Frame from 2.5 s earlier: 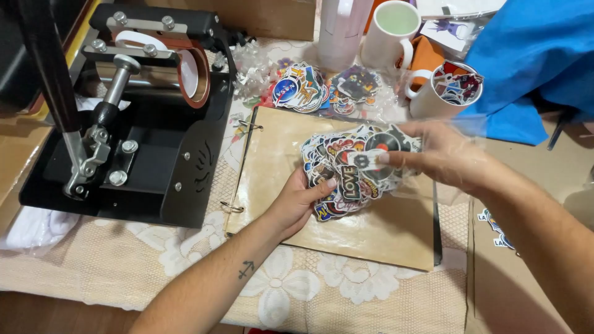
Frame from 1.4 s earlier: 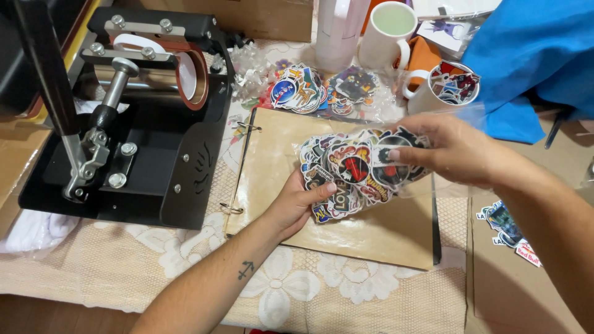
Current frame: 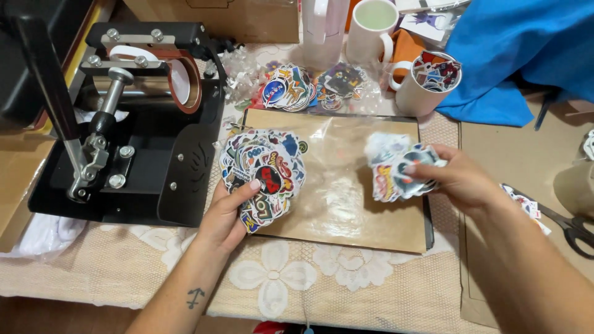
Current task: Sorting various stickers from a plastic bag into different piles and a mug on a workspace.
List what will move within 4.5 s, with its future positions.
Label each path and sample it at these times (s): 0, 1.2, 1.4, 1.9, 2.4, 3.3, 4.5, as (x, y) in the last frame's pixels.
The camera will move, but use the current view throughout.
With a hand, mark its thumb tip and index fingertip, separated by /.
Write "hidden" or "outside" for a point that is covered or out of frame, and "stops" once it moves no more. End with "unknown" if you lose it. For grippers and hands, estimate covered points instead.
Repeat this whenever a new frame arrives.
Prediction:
clear plastic bag of stickers: (262, 176) (515, 129) (502, 134) stops
handful of assorted stickers: (401, 170) (358, 185) (357, 177) (352, 161) (330, 157) (329, 162) (328, 166)
white sticker with black skull: hidden hidden hidden (357, 165) (331, 159) (328, 163) (338, 164)
dark RARO sticker: hidden (342, 174) (342, 174) (331, 147) (309, 140) (304, 145) (313, 148)
Rick and Morty lettering sticker: hidden hidden hidden (352, 149) (318, 142) hidden (322, 148)
vinyl record sticker: hidden hidden hidden (359, 176) (336, 171) (327, 176) hidden
vinyl record sticker: hidden hidden hidden (370, 161) (342, 155) (336, 160) hidden
red and yellow Bubbaloo sticker: (385, 183) (348, 201) (349, 190) (337, 178) (313, 172) (307, 177) (315, 179)
left hand: (259, 184)/(252, 155) (531, 131)/(480, 121) (563, 126)/(459, 104) (317, 141)/(310, 121) (333, 166)/(329, 144) (325, 168)/(322, 152) (335, 173)/(334, 157)
right hand: (407, 174)/(406, 160) (363, 190)/(363, 173) (367, 187)/(365, 167) (359, 169)/(359, 151) (335, 163)/(340, 139) (384, 140)/(386, 128) (339, 177)/(348, 154)

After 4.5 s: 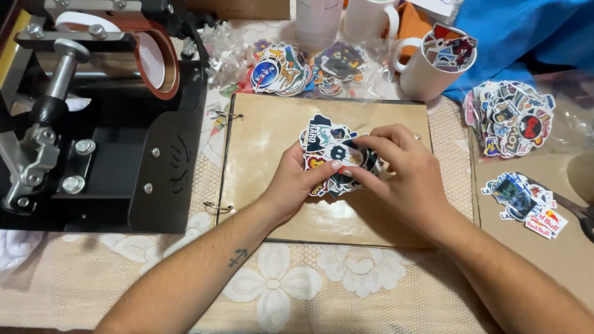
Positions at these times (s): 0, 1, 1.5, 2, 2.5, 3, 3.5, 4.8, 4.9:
handful of assorted stickers: (332, 156) (345, 161) (343, 168) (347, 170) (348, 172) (348, 174) (353, 187) (354, 202) (355, 203)
white sticker with black skull: (344, 154) (441, 52) hidden hidden hidden hidden hidden hidden hidden
dark RARO sticker: (314, 136) (320, 140) (325, 142) (350, 117) (398, 90) (475, 23) (435, 52) stops
Rick and Morty lettering sticker: (326, 135) (332, 141) (336, 143) (339, 115) (397, 125) (449, 42) (449, 42) hidden hidden
vinyl record sticker: hidden (348, 173) (348, 178) (350, 181) (350, 183) (349, 185) (353, 200) (352, 216) (352, 215)
vinyl record sticker: hidden (357, 158) (359, 164) (362, 169) (362, 172) (363, 174) (369, 194) (369, 215) (368, 214)
red and yellow Bubbaloo sticker: (316, 172) (320, 170) (322, 172) (325, 173) (325, 173) (325, 174) (329, 184) (330, 196) (331, 196)
left hand: (340, 164)/(337, 146) (345, 171)/(342, 149) (346, 174)/(343, 145) (349, 179)/(347, 150) (349, 183)/(344, 151) (348, 184)/(344, 157) (351, 199)/(354, 171) (352, 219)/(359, 193) (352, 219)/(359, 192)
right hand: (346, 169)/(356, 142) (454, 48)/(451, 45) (336, 157)/(332, 130) (357, 127)/(368, 123) (400, 100)/(407, 51) (475, 32)/(479, 24) (450, 49)/(469, 28) (352, 139)/(360, 112) (342, 168)/(341, 109)

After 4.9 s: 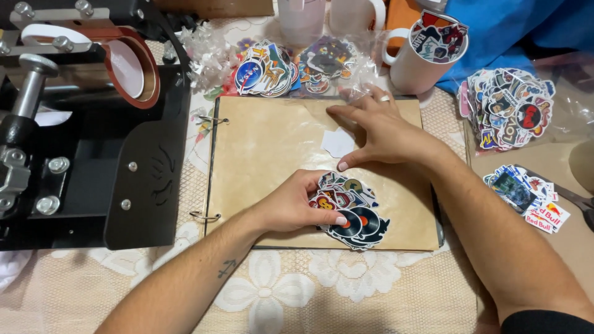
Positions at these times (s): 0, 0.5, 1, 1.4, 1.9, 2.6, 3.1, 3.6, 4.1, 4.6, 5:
handful of assorted stickers: (349, 210) (347, 210) (349, 211) (347, 214) (346, 223) (346, 223) (346, 220) (331, 164) (331, 163) (334, 168) (333, 167)
small white-backed cartoon sticker: (340, 144) (365, 90) (372, 174) (372, 174) (372, 174) (374, 172) (443, 41) hidden hidden hidden hidden
small white-backed sticker with blue lettering: (331, 142) (343, 107) (347, 105) (344, 108) (365, 172) (365, 170) (438, 45) hidden hidden hidden hidden
vinyl record sticker: (347, 223) (346, 223) (347, 225) (344, 227) (342, 237) (340, 236) (341, 232) (340, 175) (350, 181) (388, 145) (401, 128)
vinyl record sticker: (364, 221) (364, 221) (364, 223) (362, 226) (360, 239) (359, 240) (361, 234) (350, 159) (350, 160) (347, 175) (347, 176)
red and yellow Bubbaloo sticker: (324, 203) (323, 203) (324, 204) (323, 206) (323, 214) (322, 212) (323, 208) (311, 168) (312, 177) (310, 178) (312, 172)
left hand: (346, 226)/(354, 198) (346, 225)/(353, 198) (347, 228)/(354, 200) (345, 228)/(351, 202) (340, 238)/(348, 216) (341, 238)/(350, 217) (340, 233)/(344, 213) (335, 174)/(328, 155) (333, 164)/(327, 157) (332, 161)/(327, 153) (334, 178)/(324, 149)
right hand: (336, 173)/(333, 110) (355, 108)/(363, 68) (400, 159)/(380, 165) (349, 120)/(358, 93) (380, 188)/(379, 170) (370, 184)/(369, 161) (469, 33)/(448, 30) (349, 188)/(355, 158) (354, 186)/(356, 179) (390, 152)/(395, 128) (405, 134)/(416, 106)

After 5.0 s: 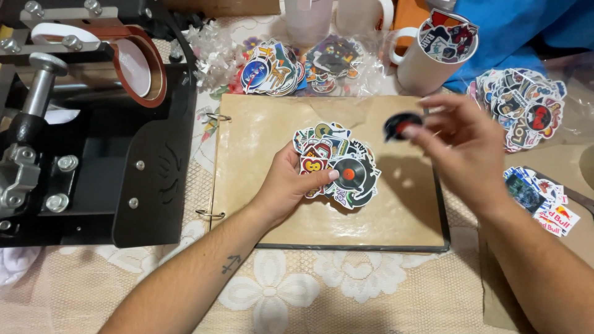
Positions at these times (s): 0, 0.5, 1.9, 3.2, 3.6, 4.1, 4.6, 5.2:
handful of assorted stickers: (335, 164) (335, 163) (332, 161) (325, 153) (315, 144) (319, 146) (318, 148) (308, 143)
vinyl record sticker: (349, 173) (349, 173) (452, 50) stops
green and black Powerpuff Girl sticker: hidden hidden (357, 170) (355, 170) (357, 146) (458, 51) hidden hidden
red and yellow Bubbaloo sticker: (314, 169) (313, 168) (311, 170) (306, 165) (299, 163) (302, 162) (301, 165) (304, 168)
Bombardino Crocodilo sticker: hidden hidden hidden (352, 145) (341, 133) (344, 137) (347, 139) (337, 128)
left hand: (336, 176)/(326, 147) (337, 175)/(328, 147) (335, 176)/(325, 145) (329, 168)/(317, 140) (322, 161)/(308, 134) (325, 162)/(313, 133) (324, 165)/(311, 135) (301, 138)/(310, 130)
right hand: (408, 131)/(419, 104) (450, 52)/(464, 35) (453, 54)/(470, 16) (460, 52)/(481, 16) (350, 159)/(359, 132) (472, 51)/(460, 37) (373, 124)/(377, 103) (304, 187)/(314, 146)

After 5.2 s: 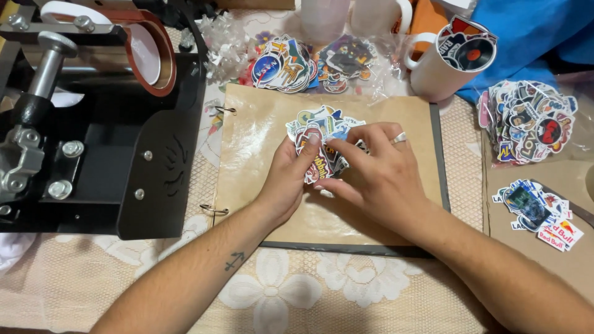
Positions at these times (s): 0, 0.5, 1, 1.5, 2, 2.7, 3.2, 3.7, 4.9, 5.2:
handful of assorted stickers: (323, 139) (328, 135) (326, 141) (327, 145) (332, 144) (331, 144) (326, 136) (325, 135) (324, 142) (332, 154)
red and yellow Bubbaloo sticker: (316, 165) (318, 170) (351, 143) (365, 123) (468, 46) hidden hidden hidden hidden hidden
EN SHOCK sticker: hidden (319, 150) (326, 160) (319, 162) (327, 162) (321, 161) (316, 166) (321, 164) (347, 162) (367, 124)
Bombardino Crocodilo sticker: (353, 126) (359, 128) (364, 122) (369, 129) (372, 135) (365, 134) (355, 130) (355, 134) (374, 176) (380, 187)
left hand: (316, 134)/(324, 127) (299, 130)/(320, 133) (322, 139)/(323, 134) (332, 148)/(323, 135) (327, 149)/(325, 129) (297, 128)/(330, 125) (307, 140)/(316, 135) (307, 138)/(316, 136) (315, 139)/(322, 135) (334, 151)/(329, 134)
right hand: (317, 183)/(330, 143) (325, 176)/(324, 161) (352, 151)/(348, 136) (378, 135)/(373, 103) (487, 52)/(483, 36) (396, 100)/(393, 101) (334, 169)/(331, 156) (331, 170)/(330, 160) (352, 162)/(350, 159) (369, 140)/(364, 124)

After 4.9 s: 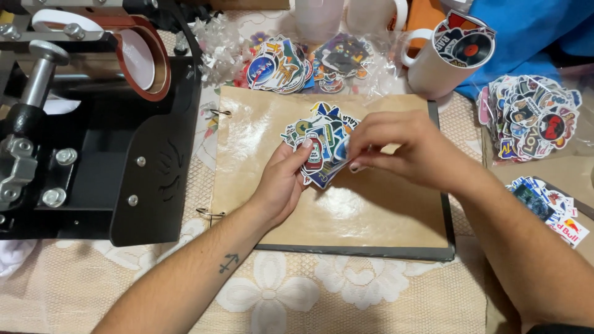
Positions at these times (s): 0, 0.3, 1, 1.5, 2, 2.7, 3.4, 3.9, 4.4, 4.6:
handful of assorted stickers: (320, 144) (329, 155) (337, 169) (339, 170) (328, 156) (327, 171) (346, 192) stops
EN SHOCK sticker: (342, 164) (363, 125) (474, 39) (468, 35) (465, 46) stops
Bombardino Crocodilo sticker: (365, 180) (370, 191) (370, 191) (370, 191) (370, 191) (370, 191) (376, 191) (365, 176) (359, 171) (359, 175)
left hand: (310, 141)/(318, 137) (329, 152)/(324, 135) (330, 163)/(321, 137) (325, 160)/(321, 138) (301, 136)/(316, 135) (318, 149)/(321, 135) (336, 169)/(316, 122) (347, 177)/(346, 173) (342, 172)/(341, 159) (344, 173)/(342, 156)
right hand: (347, 164)/(344, 161) (365, 141)/(360, 125) (477, 45)/(480, 27) (478, 38)/(481, 28) (322, 222)/(318, 189) (343, 191)/(347, 146) (374, 205)/(372, 176) (364, 188)/(364, 174) (371, 168)/(357, 166) (373, 168)/(361, 165)

